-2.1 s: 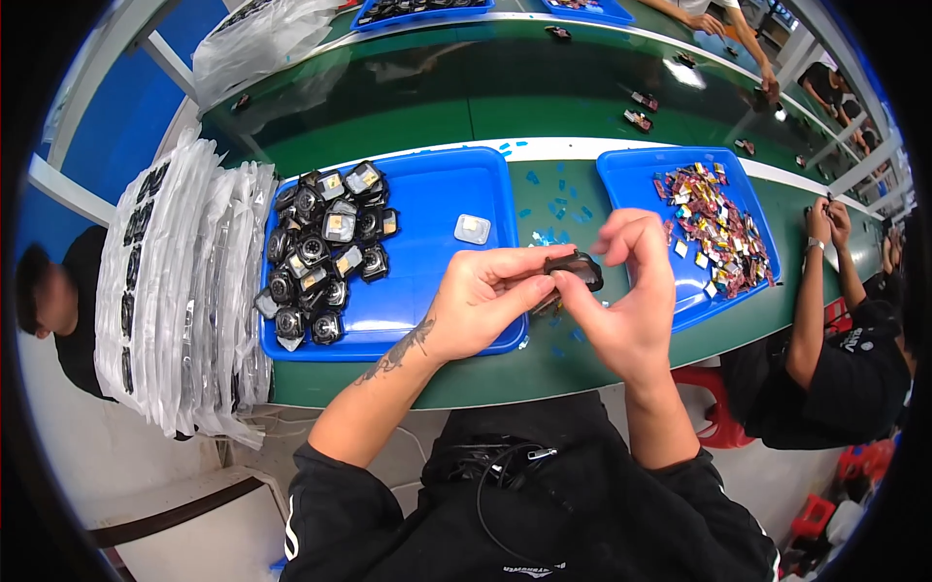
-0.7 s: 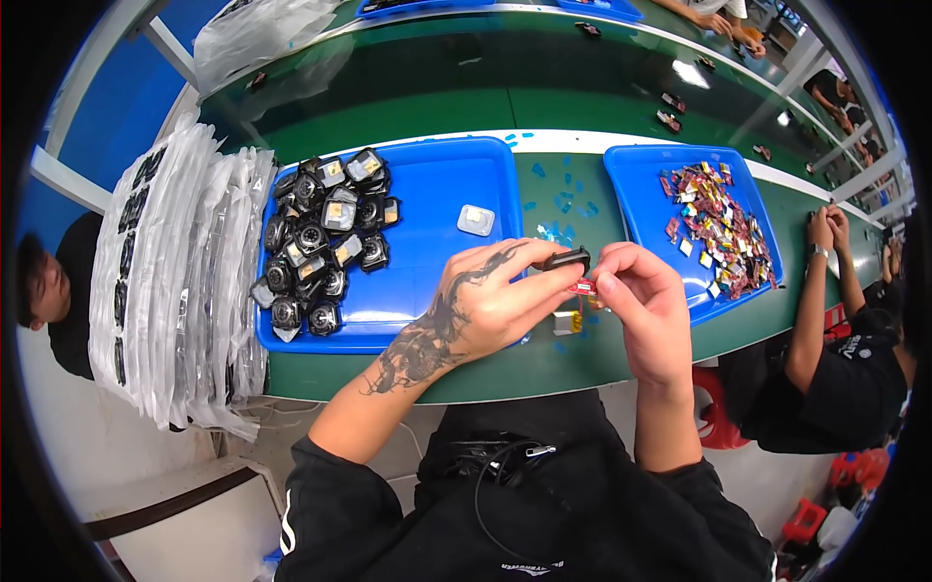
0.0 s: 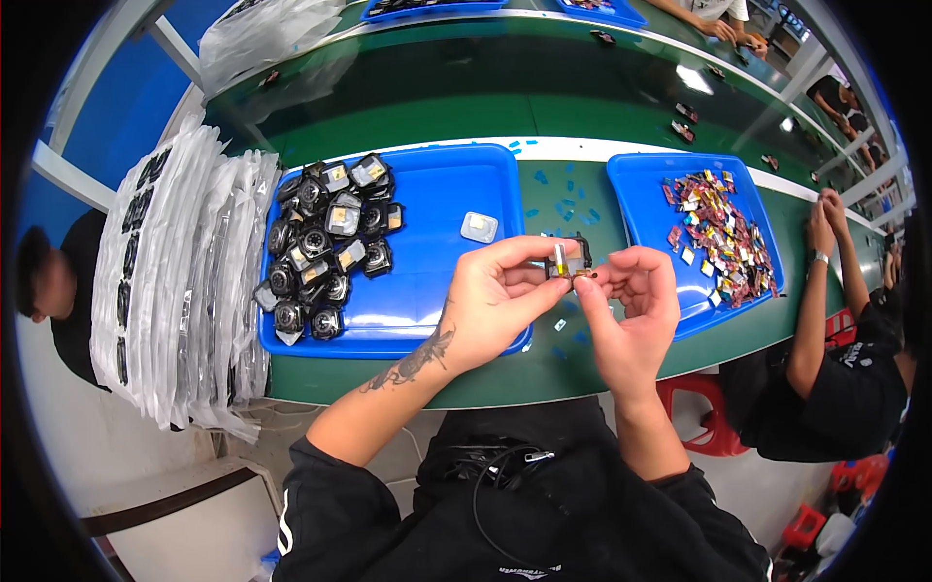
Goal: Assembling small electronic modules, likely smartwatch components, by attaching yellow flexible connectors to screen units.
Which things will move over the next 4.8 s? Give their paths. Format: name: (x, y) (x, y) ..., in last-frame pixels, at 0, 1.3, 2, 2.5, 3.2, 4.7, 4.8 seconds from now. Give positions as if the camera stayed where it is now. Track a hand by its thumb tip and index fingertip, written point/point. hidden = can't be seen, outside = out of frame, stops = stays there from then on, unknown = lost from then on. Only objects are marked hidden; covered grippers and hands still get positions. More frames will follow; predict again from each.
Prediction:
black smartwatch case with attached circuit: (568, 259) (568, 108) (620, 109) stops
black smartwatch case: hidden hidden hidden hidden (523, 229) (528, 255) (530, 256)
gray square screen panel: (479, 227) (479, 227) (480, 275) (463, 209) (473, 209) stops
left hand: (562, 286)/(569, 245) (499, 243)/(494, 216) (365, 277)/(354, 260) (463, 246)/(481, 224) (530, 227)/(529, 215) (566, 262)/(574, 263) (567, 264)/(574, 266)
right hand: (579, 283)/(610, 256) (566, 111)/(579, 99) (485, 259)/(479, 252) (486, 181)/(463, 193) (676, 182)/(678, 179) (600, 273)/(597, 249) (600, 277)/(597, 253)

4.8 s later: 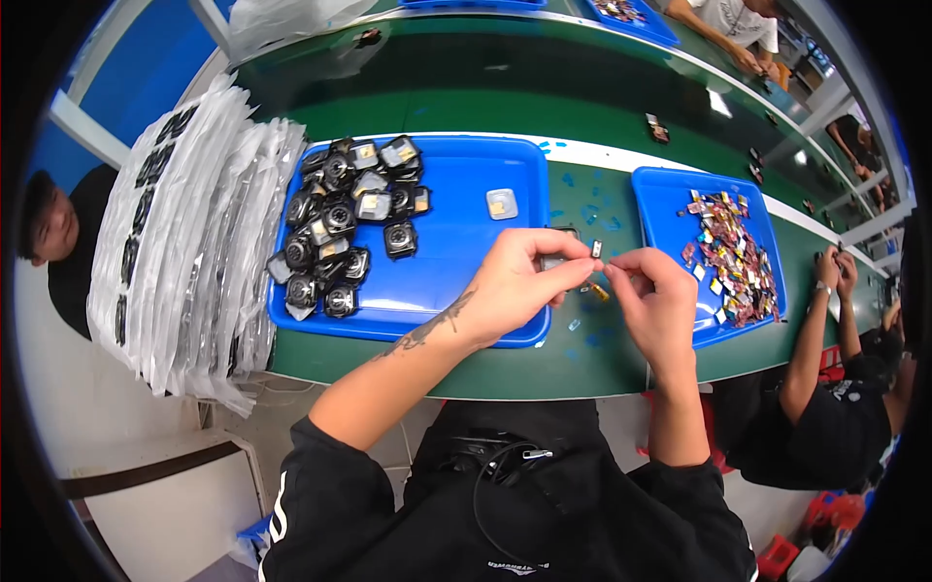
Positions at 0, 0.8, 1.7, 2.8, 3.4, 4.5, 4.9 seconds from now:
black smartwatch case: (556, 253) (583, 231) (605, 239) (613, 258) (606, 265) stops
red circuit board with battery and flex connector: (597, 272) (595, 278) (608, 273) (630, 296) (622, 291) (622, 289) (623, 282)
left hand: (592, 265)/(597, 268) (561, 263)/(573, 190) (576, 274)/(594, 225) (588, 286)/(611, 265) (585, 290)/(601, 275) (586, 291)/(611, 246) (593, 288)/(614, 243)
right hand: (617, 282)/(617, 258) (592, 262)/(594, 246) (588, 259)/(598, 251) (619, 282)/(617, 276) (614, 286)/(621, 267) (609, 284)/(632, 230) (604, 285)/(628, 233)

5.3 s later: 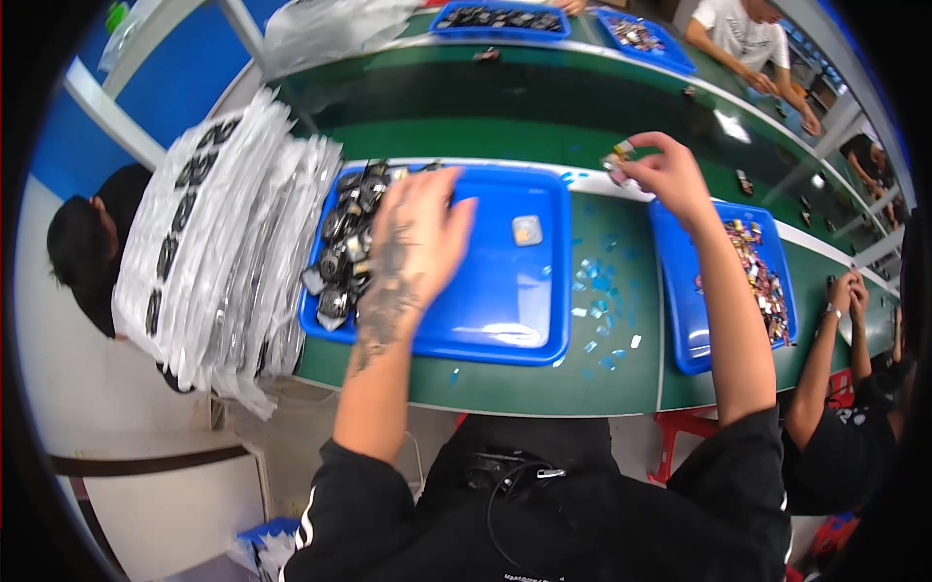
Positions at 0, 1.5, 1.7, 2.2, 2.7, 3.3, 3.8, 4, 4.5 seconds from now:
black smartwatch case: (619, 167) (690, 166) stops
red circuit board with battery and flex connector: (620, 156) (688, 157) stops
black smartwatch case: hidden hidden hidden hidden (415, 213) (529, 227) (560, 268) (544, 258) (549, 262)
red circuit board with battery and flex connector: hidden hidden hidden hidden hidden (707, 227) (619, 297) (622, 304) (619, 325)
left hand: (465, 209)/(455, 175) (390, 209)/(376, 163) (399, 218)/(390, 172) (409, 228)/(419, 199) (416, 236)/(420, 199) (510, 202)/(548, 208) (566, 270)/(563, 247) (558, 261)/(554, 243) (554, 262)/(552, 244)
right hand: (626, 170)/(630, 148) (740, 268)/(738, 244) (770, 282)/(779, 274) (732, 288)/(731, 270) (679, 239)/(679, 227) (719, 210)/(720, 201) (653, 275)/(643, 254) (643, 268)/(631, 269) (617, 287)/(608, 285)

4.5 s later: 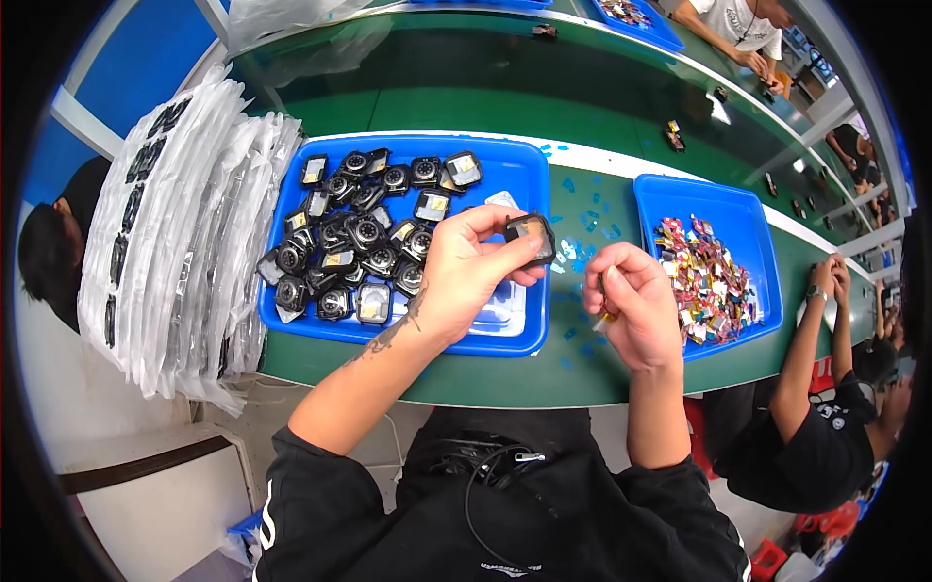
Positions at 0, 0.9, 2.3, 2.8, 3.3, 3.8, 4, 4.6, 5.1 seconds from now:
black smartwatch case: (530, 240) (535, 256) (565, 243) (566, 245) (579, 266) (561, 260) (560, 262) (571, 258) (579, 264)
red circuit board with battery and flex connector: (606, 311) (577, 288) (556, 284) (557, 285) (572, 311) (547, 290) (553, 294) (562, 298) (567, 304)
left hand: (535, 240)/(533, 220) (561, 279)/(563, 272) (551, 263)/(563, 227) (551, 266)/(565, 232) (560, 275)/(574, 243) (547, 255)/(558, 238) (545, 256)/(557, 239) (552, 275)/(559, 216) (552, 295)/(575, 272)
right hand: (605, 269)/(595, 266) (589, 266)/(588, 251) (563, 261)/(567, 254) (567, 265)/(575, 260) (573, 276)/(595, 253) (551, 317)/(583, 294) (550, 309)/(568, 291) (577, 303)/(574, 279) (583, 308)/(574, 289)

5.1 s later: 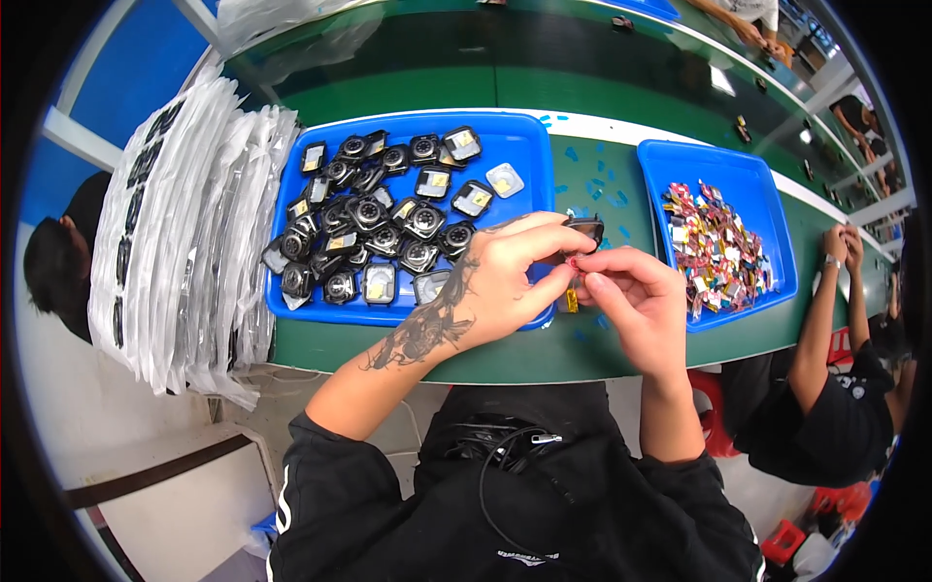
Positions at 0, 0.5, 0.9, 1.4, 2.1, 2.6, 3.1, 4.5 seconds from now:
black smartwatch case: (584, 233) (587, 245) (588, 257) (591, 269) (593, 251) (593, 243) (592, 242) (590, 198)
red circuit board with battery and flex connector: (574, 275) (587, 284) (604, 270) (594, 255) (600, 247) (587, 250) (591, 249) (588, 206)
left hand: (558, 266)/(580, 241) (566, 278)/(578, 259) (571, 286)/(574, 273) (576, 276)/(576, 268) (571, 264)/(569, 235) (563, 250)/(549, 234) (568, 263)/(543, 234) (521, 228)/(504, 157)
right hand: (591, 278)/(580, 258) (596, 287)/(593, 273) (610, 273)/(612, 266) (599, 276)/(610, 257) (594, 267)/(626, 233) (591, 266)/(622, 229) (594, 265)/(629, 215) (597, 201)/(611, 154)

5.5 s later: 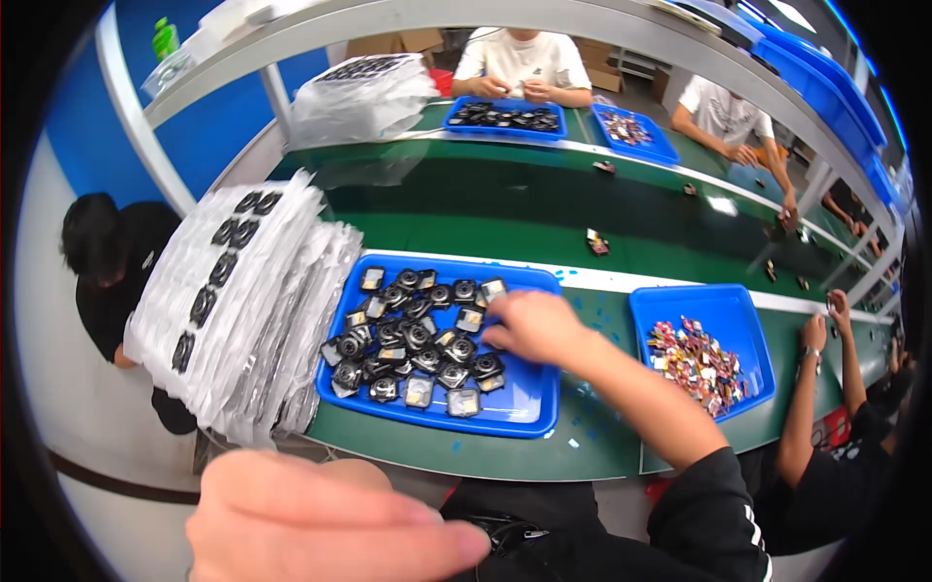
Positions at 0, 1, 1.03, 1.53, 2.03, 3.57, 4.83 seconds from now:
black smartwatch case: hidden (560, 352) (559, 357) (563, 349) (573, 361) (579, 356) (587, 363)
red circuit board with battery and flex connector: hidden (681, 340) (681, 340) (651, 375) (595, 398) (586, 384) (587, 387)
right hand: (496, 332)/(504, 314) (682, 345)/(693, 342) (681, 346)/(693, 344) (669, 356)/(668, 352) (611, 381)/(609, 379) (593, 377)/(590, 363) (597, 381)/(600, 373)

